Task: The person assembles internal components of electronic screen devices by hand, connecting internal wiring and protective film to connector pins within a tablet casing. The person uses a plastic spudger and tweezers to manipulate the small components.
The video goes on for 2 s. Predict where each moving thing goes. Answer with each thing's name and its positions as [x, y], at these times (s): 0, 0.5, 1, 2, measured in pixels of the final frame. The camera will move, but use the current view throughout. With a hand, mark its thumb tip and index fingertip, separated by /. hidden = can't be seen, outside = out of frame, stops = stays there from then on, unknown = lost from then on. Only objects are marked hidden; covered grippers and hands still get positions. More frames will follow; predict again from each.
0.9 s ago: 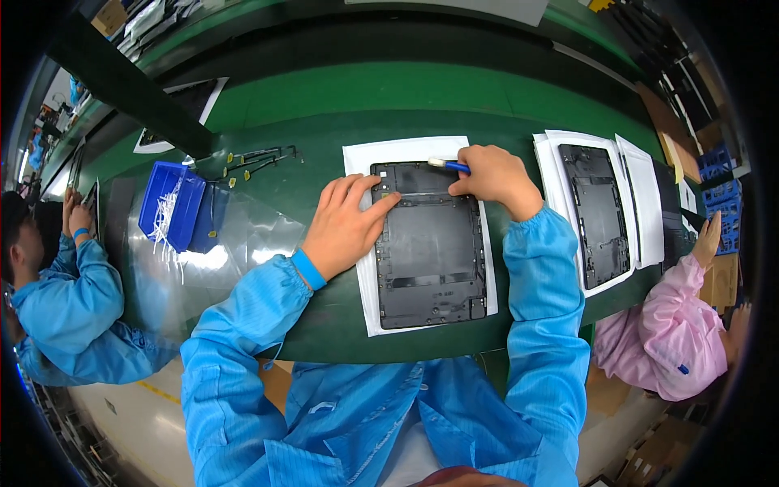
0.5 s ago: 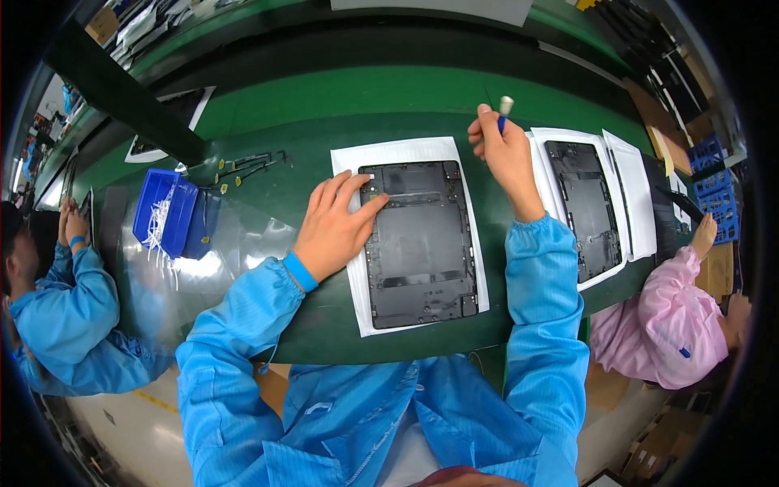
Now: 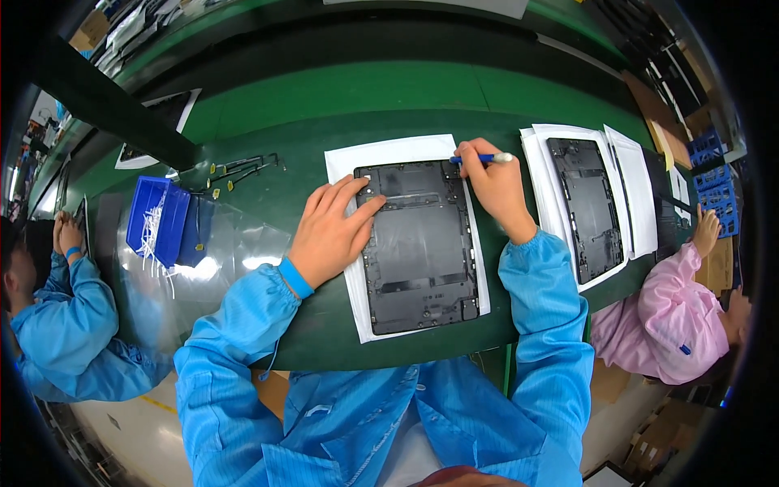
black tablet casing with white protective sheet: [417, 245] [417, 245] [417, 245] [292, 56]
blue spudger tool with white tip: [481, 158] [397, 173] [417, 312] [582, 306]
left hand: [365, 222]/[381, 200] [371, 221]/[359, 173] [371, 212]/[363, 172] [225, 51]/[214, 67]
right hand: [464, 145]/[462, 154] [378, 176]/[382, 173] [397, 311]/[395, 300] [575, 286]/[565, 284]

